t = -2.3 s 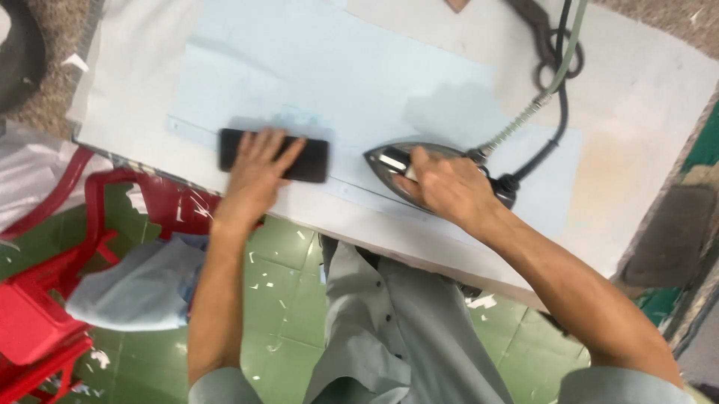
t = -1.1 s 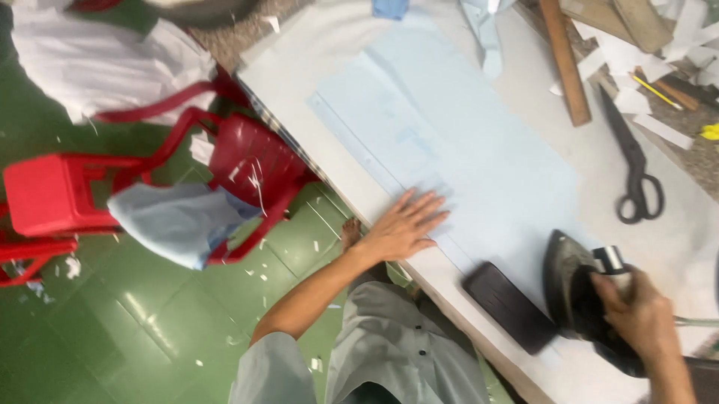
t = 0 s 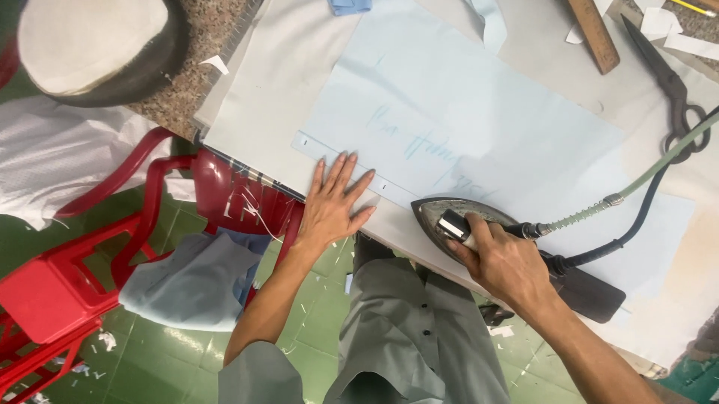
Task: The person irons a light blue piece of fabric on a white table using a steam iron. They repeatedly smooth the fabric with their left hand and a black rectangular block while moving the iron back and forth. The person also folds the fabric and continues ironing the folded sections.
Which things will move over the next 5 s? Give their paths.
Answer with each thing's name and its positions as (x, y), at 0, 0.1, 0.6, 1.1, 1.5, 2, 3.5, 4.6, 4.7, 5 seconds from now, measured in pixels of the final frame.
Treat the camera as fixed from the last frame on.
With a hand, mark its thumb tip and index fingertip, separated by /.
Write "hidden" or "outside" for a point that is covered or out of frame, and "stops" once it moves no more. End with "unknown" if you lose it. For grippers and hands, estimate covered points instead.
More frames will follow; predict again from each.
steam iron: (477, 238) (473, 235) (436, 211) (415, 197) (402, 189) (414, 202) (450, 216) (414, 194) stops
left hand: (378, 206)/(377, 171) (377, 206)/(376, 170) (362, 199)/(359, 162) (358, 189)/(357, 153) (328, 178)/(317, 143) (338, 181)/(336, 151) (359, 164)/(353, 163) (320, 143)/(314, 142) stops
right hand: (456, 245)/(470, 217) (451, 243)/(466, 218) (412, 217)/(430, 191) (390, 203)/(413, 184) (377, 193)/(399, 176) (391, 205)/(413, 188) (423, 223)/(444, 202) (386, 199)/(405, 176) stops

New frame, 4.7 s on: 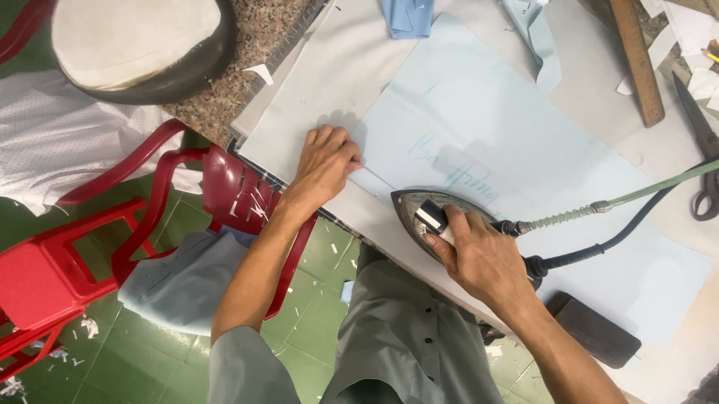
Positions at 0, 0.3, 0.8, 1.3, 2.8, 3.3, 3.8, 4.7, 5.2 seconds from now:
steam iron: (458, 233) (457, 233) (431, 214) (427, 212) (384, 178) (385, 186) (438, 229) (457, 241) (438, 218)
left hand: (358, 164)/(352, 164) (358, 165)/(352, 164) (358, 164)/(351, 157) (343, 156)/(338, 153) (320, 137)/(316, 125) (278, 178)/(270, 163) (362, 196)/(357, 157) (359, 192)/(348, 154) (360, 190)/(346, 147)
right hand: (430, 236)/(449, 213) (431, 239)/(450, 214) (404, 215)/(429, 201) (399, 211)/(424, 199) (357, 186)/(384, 170) (353, 187)/(378, 170) (406, 230)/(433, 217) (463, 276)/(469, 233) (408, 220)/(436, 202)

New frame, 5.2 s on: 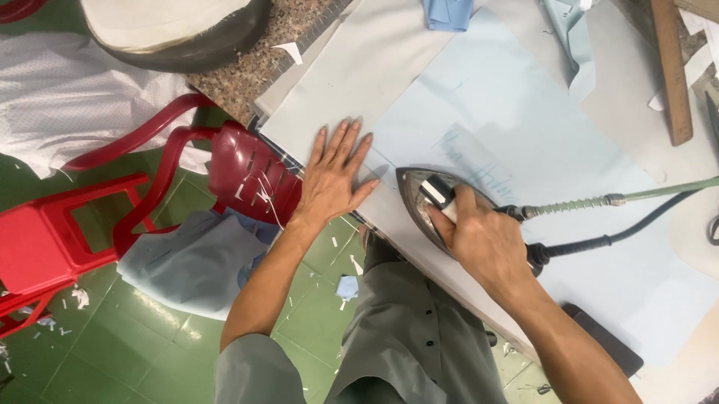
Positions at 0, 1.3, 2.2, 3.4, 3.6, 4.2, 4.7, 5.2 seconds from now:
steam iron: (462, 214) (633, 254) (645, 255) (544, 279) (530, 270) (614, 352) (669, 394) (661, 391)
black rectangular block: (600, 341) (636, 363) (377, 151) (354, 135) (354, 135) (452, 222) (481, 248) (397, 168)
left hand: (382, 180)/(372, 134) (572, 350)/(589, 317) (360, 168)/(408, 136) (470, 266)/(469, 220) (417, 192)/(413, 151) (444, 246)/(482, 217) (475, 274)/(515, 249) (417, 189)/(422, 153)
right hand: (431, 214)/(460, 198) (617, 230)/(643, 230) (632, 237)/(654, 231) (512, 281)/(533, 255) (492, 277)/(508, 253) (581, 352)/(599, 338) outside/(673, 397) outside/(669, 383)

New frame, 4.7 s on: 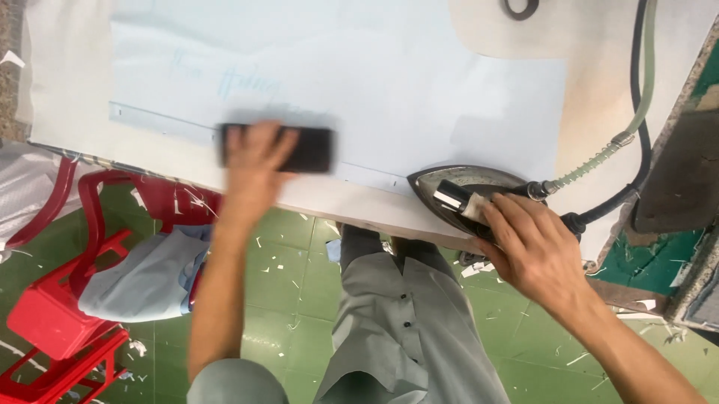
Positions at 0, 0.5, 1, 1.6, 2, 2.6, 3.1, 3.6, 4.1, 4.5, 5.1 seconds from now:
steam iron: (485, 205) (485, 206) (485, 205) (506, 205) (503, 205) (444, 177) (444, 177) (415, 168) (392, 164) (326, 150) (263, 150)
black rectangular block: (276, 148) (148, 110) stops
left hand: (291, 176)/(295, 133) (177, 120)/(133, 82) (351, 227)/(343, 213) (418, 205)/(396, 169) (417, 206)/(396, 169) (375, 193)/(353, 162) (374, 193)/(353, 158) (310, 174)/(284, 154) (333, 182)/(311, 147) (221, 131)/(168, 106) (226, 221)/(220, 206)
right hand: (478, 238)/(482, 206) (475, 235)/(486, 193) (469, 219)/(484, 190) (483, 226)/(500, 185) (480, 223)/(495, 183) (419, 190)/(440, 162) (422, 193)/(443, 165) (390, 182)/(413, 157) (370, 178)/(390, 151) (300, 164)/(327, 138) (228, 176)/(250, 141)

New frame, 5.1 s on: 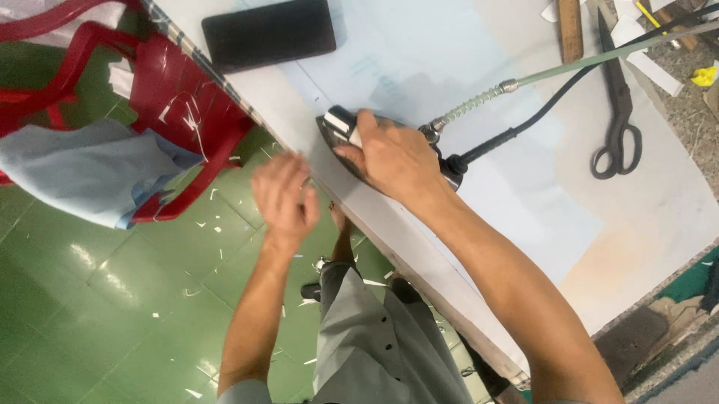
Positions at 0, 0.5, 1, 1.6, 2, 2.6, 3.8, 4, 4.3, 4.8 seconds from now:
steam iron: (380, 147) (375, 154) (346, 117) (347, 114) (370, 143) (368, 146) (425, 201) (428, 208) (422, 206) (396, 180)
left hand: (310, 187)/(308, 169) (437, 285)/(431, 267) (432, 236)/(416, 199) (429, 228)/(405, 184) (449, 269)/(437, 239) (460, 268)/(441, 225) (509, 317)/(492, 278) (507, 315)/(495, 278) (506, 323)/(497, 287) (479, 315)/(480, 279)
right hand: (335, 148)/(370, 132) (333, 142)/(368, 129) (302, 105)/(337, 91) (300, 98)/(339, 87) (333, 122)/(363, 118) (323, 131)/(362, 119) (383, 184)/(414, 173) (387, 196)/(407, 156) (449, 239)/(443, 207) (361, 171)/(387, 145)

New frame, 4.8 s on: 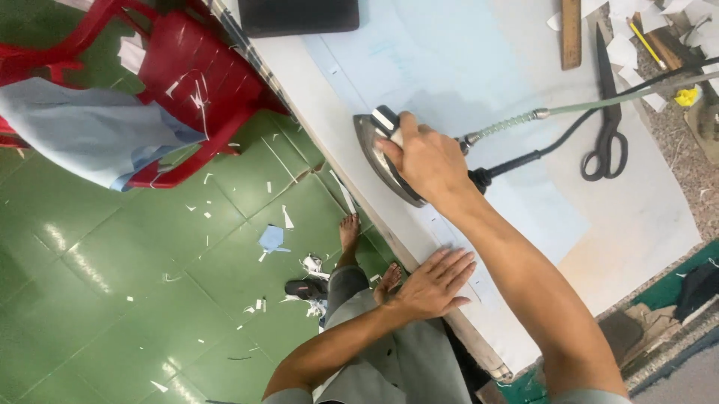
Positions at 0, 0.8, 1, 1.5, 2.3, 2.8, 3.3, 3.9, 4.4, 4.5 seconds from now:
steam iron: (409, 157) (412, 170) (411, 170) (416, 171) (440, 199) (440, 198) (449, 209) (462, 225) stops
left hand: (473, 300)/(477, 265) (483, 283)/(469, 243) (480, 276)/(463, 235) (480, 277)/(463, 237) (502, 315)/(490, 290) (500, 314)/(490, 283) (501, 317)/(490, 285) (513, 342)/(506, 316) (513, 335)/(503, 300) (514, 334)/(503, 300)
right hand: (378, 144)/(403, 125) (389, 140)/(398, 130) (384, 141)/(400, 136) (383, 140)/(409, 140) (407, 177)/(432, 170) (406, 177)/(432, 171) (419, 184)/(441, 182) (430, 205)/(456, 200) stops

